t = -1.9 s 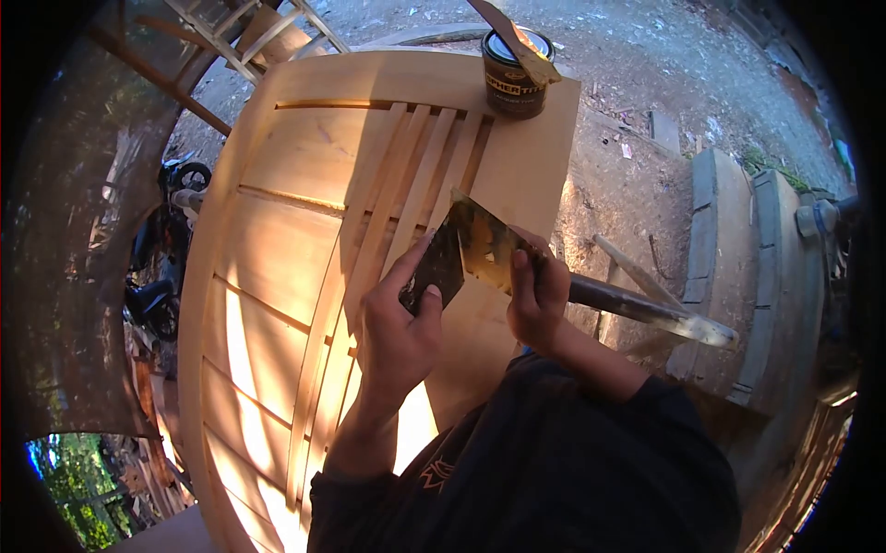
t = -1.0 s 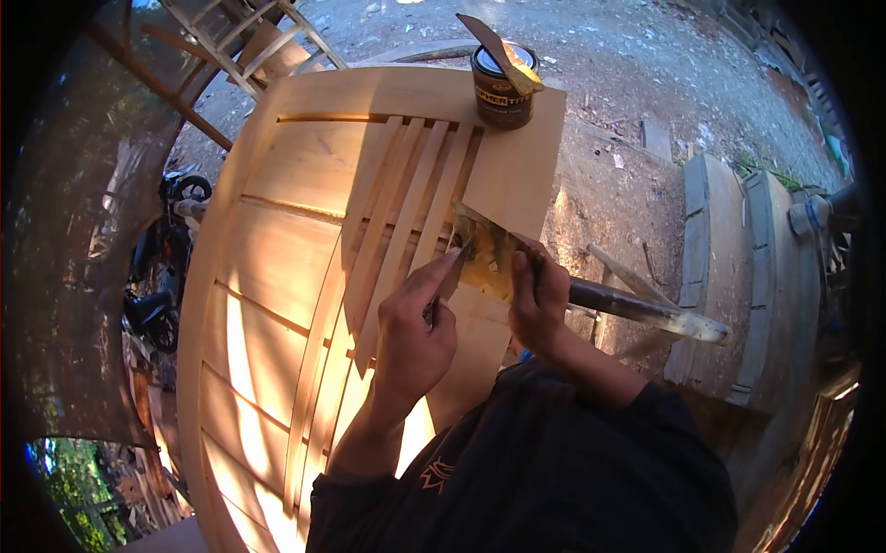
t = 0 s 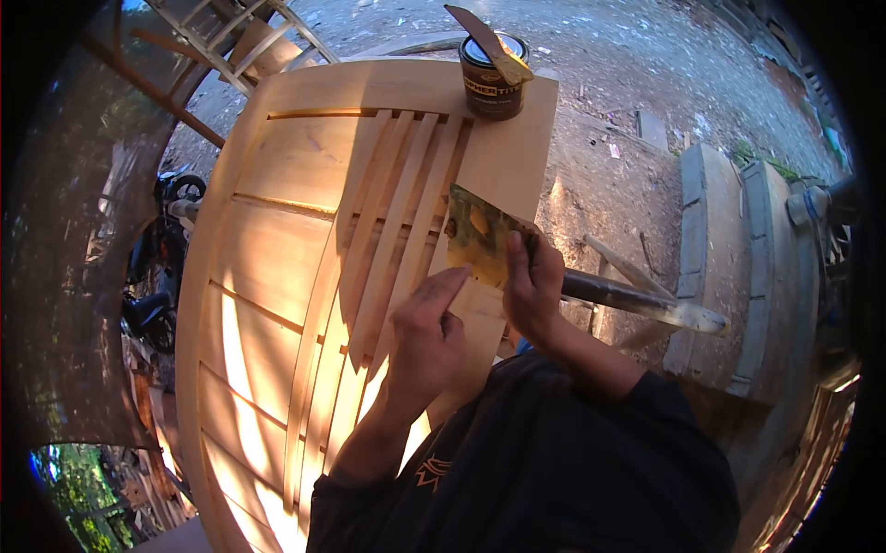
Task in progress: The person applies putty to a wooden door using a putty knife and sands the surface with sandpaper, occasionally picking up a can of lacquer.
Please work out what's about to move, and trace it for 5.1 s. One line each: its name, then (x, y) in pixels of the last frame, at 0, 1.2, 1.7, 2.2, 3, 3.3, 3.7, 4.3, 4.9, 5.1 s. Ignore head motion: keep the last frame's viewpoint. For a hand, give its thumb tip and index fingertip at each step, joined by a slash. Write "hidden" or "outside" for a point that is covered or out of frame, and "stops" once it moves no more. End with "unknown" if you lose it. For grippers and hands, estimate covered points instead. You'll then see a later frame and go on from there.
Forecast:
small dark metal putty scraper: (447, 301) (382, 308) (341, 225) (320, 262) (304, 333) (319, 296) (343, 243) (302, 290) (293, 327) (296, 319)
wide putty-smeared metal scraper: (486, 236) (478, 273) (488, 213) (484, 218) (494, 214) (487, 206) stops
left hand: (443, 311)/(465, 264) (380, 336)/(412, 311) (324, 234)/(357, 209) (320, 280)/(348, 263) (305, 355)/(325, 340) (306, 243)/(332, 226) (336, 242)/(354, 231) (303, 306)/(326, 289) (282, 334)/(301, 308) (288, 326)/(296, 294)
right hand: (513, 234)/(504, 221) (515, 259)/(500, 264) (516, 198)/(503, 203) (513, 200)/(508, 207) (514, 195)/(506, 193) (512, 188)/(500, 188) (509, 189)/(502, 184) (513, 188)/(504, 183) (512, 187)/(503, 182) (510, 193)/(503, 189)

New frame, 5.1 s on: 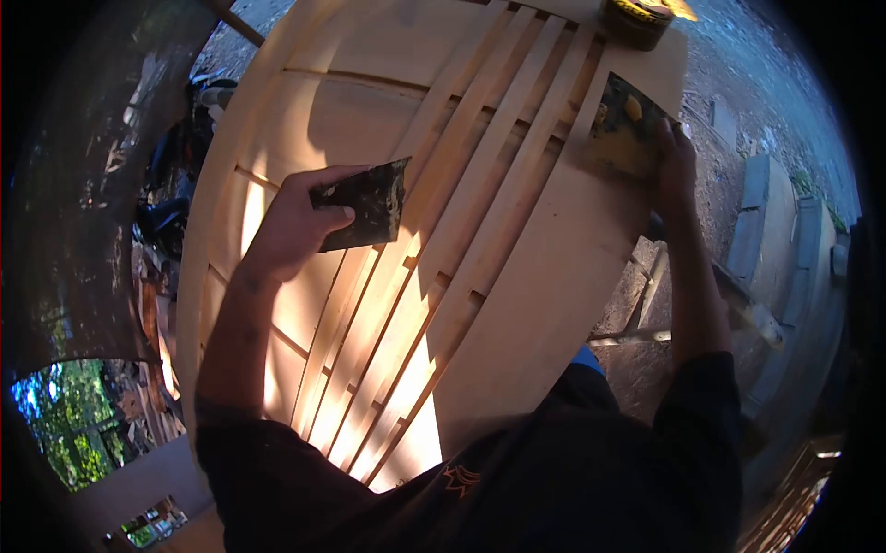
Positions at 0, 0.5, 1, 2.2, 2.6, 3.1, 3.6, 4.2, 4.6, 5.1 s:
small dark metal putty scraper: (361, 206) (401, 303) (354, 311) (333, 241) (333, 261) (334, 282) (347, 261) (344, 275) (352, 223) (389, 329)
wide putty-smeared metal scraper: (627, 130) (571, 281) (569, 278) (584, 229) (583, 229) (588, 226) (584, 226) (586, 227) (582, 232) (564, 267)
left hand: (348, 215)/(368, 172) (407, 338)/(428, 323) (341, 328)/(386, 304) (332, 267)/(376, 249) (329, 282)/(373, 269) (336, 305)/(368, 298) (351, 282)/(382, 266) (351, 298)/(380, 286) (332, 236)/(368, 214) (334, 358)/(400, 330)
right hand: (660, 121)/(644, 116) (639, 261)/(602, 246) (626, 269)/(605, 251) (625, 225)/(613, 208) (626, 226)/(614, 211) (630, 225)/(616, 208) (627, 224)/(612, 211) (630, 225)/(614, 208) (626, 226)/(611, 211) (618, 256)/(594, 240)

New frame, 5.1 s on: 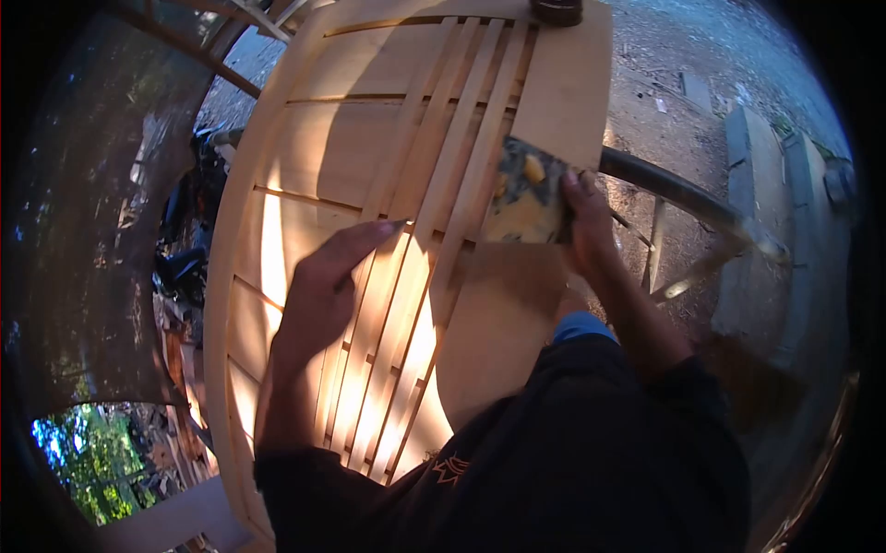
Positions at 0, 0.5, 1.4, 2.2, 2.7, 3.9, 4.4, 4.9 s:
small dark metal putty scraper: (382, 232) (385, 338) (465, 364) (384, 401) (354, 243) (337, 299) (359, 239) (347, 242)
wide putty-smeared metal scraper: (529, 194) (508, 276) (500, 306) (502, 335) (520, 222) stops
left hand: (341, 269)/(389, 226) (379, 367)/(407, 345) (448, 384)/(490, 341) (388, 425)/(414, 407) (330, 261)/(373, 239) (348, 318)/(362, 306) (353, 244)/(374, 227) (350, 266)/(374, 248)
right hand: (569, 170)/(549, 168) (558, 254)/(533, 240) (530, 306)/(519, 283) (559, 318)/(532, 304) (559, 210)/(546, 208) (551, 205)/(543, 190) (552, 204)/(541, 194) (552, 205)/(539, 198)

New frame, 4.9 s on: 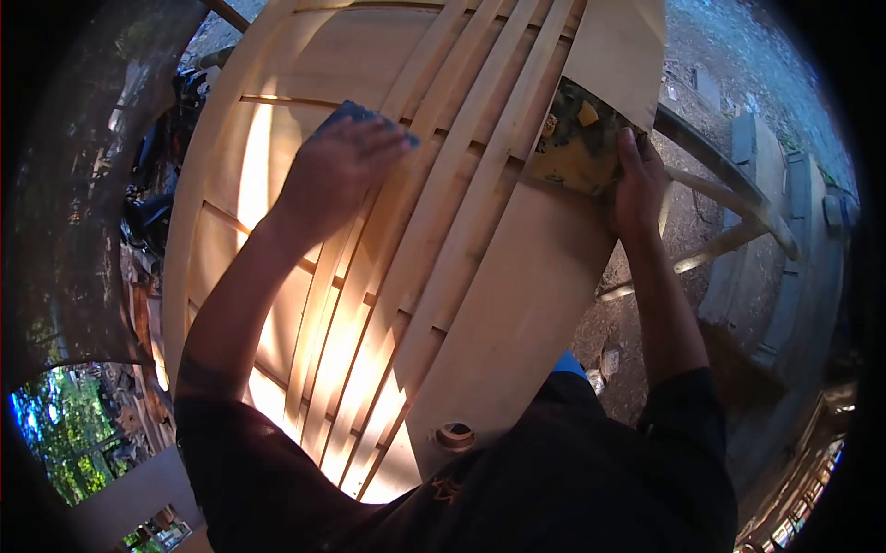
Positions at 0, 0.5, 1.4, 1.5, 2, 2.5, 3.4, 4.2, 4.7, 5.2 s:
small dark metal putty scraper: (370, 131) (398, 115) (411, 85) (417, 86) (352, 117) (369, 124) (433, 244) (389, 399) (399, 425) (358, 198)
wide putty-smeared metal scraper: (581, 140) (581, 140) (583, 141) (583, 141) (584, 140) (583, 141) (582, 146) (541, 417) (537, 343) (549, 194)
left hand: (368, 164)/(407, 142) (386, 122)/(411, 109) (397, 103)/(433, 82) (408, 93)/(436, 78) (345, 110)/(376, 85) (370, 107)/(386, 99) (400, 264)/(407, 191) (378, 409)/(408, 410) (379, 442)/(441, 436) (348, 202)/(379, 190)
right hand: (627, 131)/(608, 122) (630, 131)/(610, 122) (632, 130)/(610, 124) (631, 130)/(610, 125) (631, 128)/(609, 122) (628, 132)/(608, 126) (627, 140)/(602, 133) (630, 411)/(593, 377) (607, 339)/(584, 304) (593, 185)/(577, 168)

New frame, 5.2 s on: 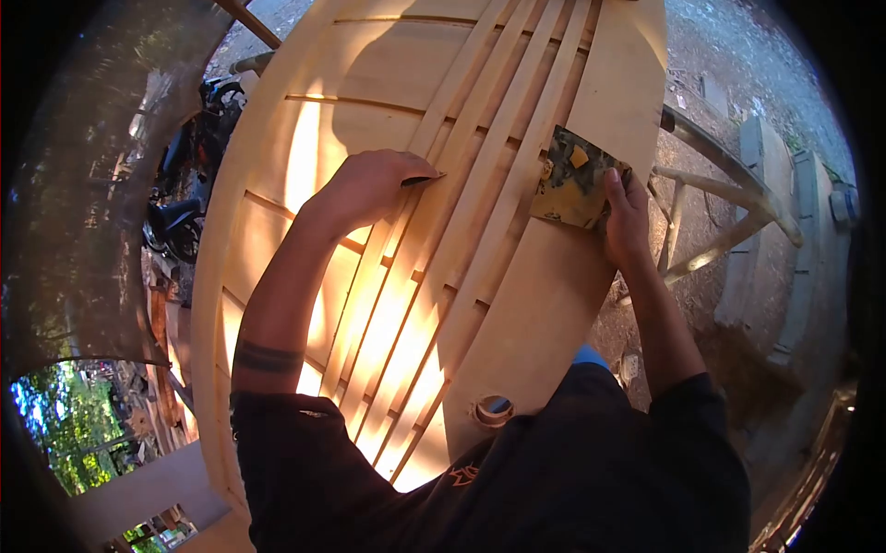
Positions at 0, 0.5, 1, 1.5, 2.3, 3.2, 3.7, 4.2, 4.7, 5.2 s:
small dark metal putty scraper: (415, 178) (366, 258) (379, 221) (412, 178) (426, 267) (526, 387) (477, 363) (443, 373) (377, 255) (361, 268)
wide putty-smeared metal scraper: (576, 180) (576, 179) (575, 179) (577, 178) (570, 199) (580, 334) (569, 319) (562, 333) (579, 239) (568, 203)
left hand: (406, 181)/(434, 172) (345, 265)/(386, 251) (369, 246)/(409, 223) (392, 190)/(421, 172) (414, 284)/(453, 265) (507, 389)/(562, 354) (453, 390)/(498, 379) (436, 401)/(488, 390) (355, 258)/(393, 244) (357, 290)/(384, 269)
right hand: (612, 170)/(598, 158) (612, 169)/(601, 158) (615, 170)/(600, 158) (615, 168)/(599, 157) (611, 187)/(594, 179) (605, 349)/(596, 318) (631, 308)/(600, 293) (617, 330)/(591, 304) (621, 232)/(602, 219) (606, 196)/(593, 182)

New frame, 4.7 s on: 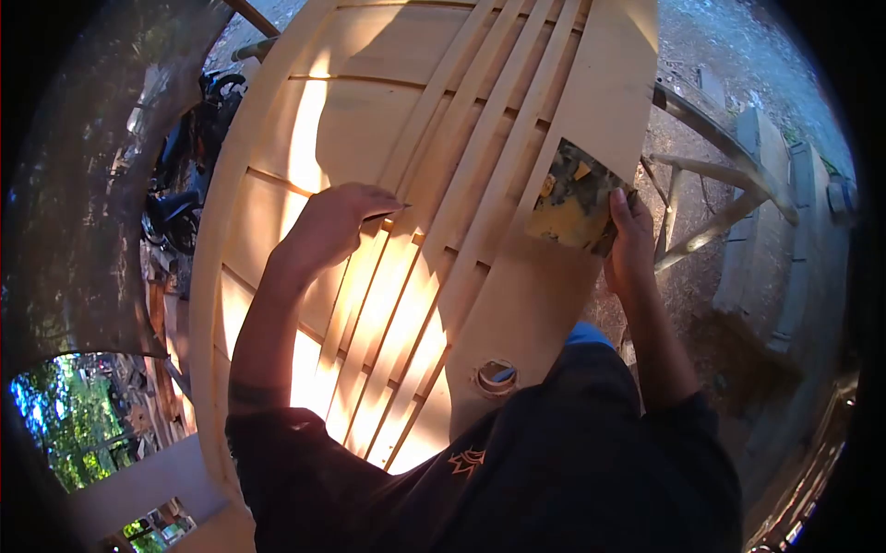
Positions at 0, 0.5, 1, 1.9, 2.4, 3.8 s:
small dark metal putty scraper: (379, 214) (363, 226) (369, 235) (355, 239) (356, 295) (373, 253)
wide putty-smeared metal scraper: (577, 198) (565, 167) stops
left hand: (357, 217)/(395, 203) (359, 248)/(386, 227) (361, 252)/(393, 242) (343, 259)/(382, 239) (337, 306)/(376, 294) (370, 271)/(401, 259)
right hand: (618, 189)/(598, 179) (602, 158)/(589, 147) stops

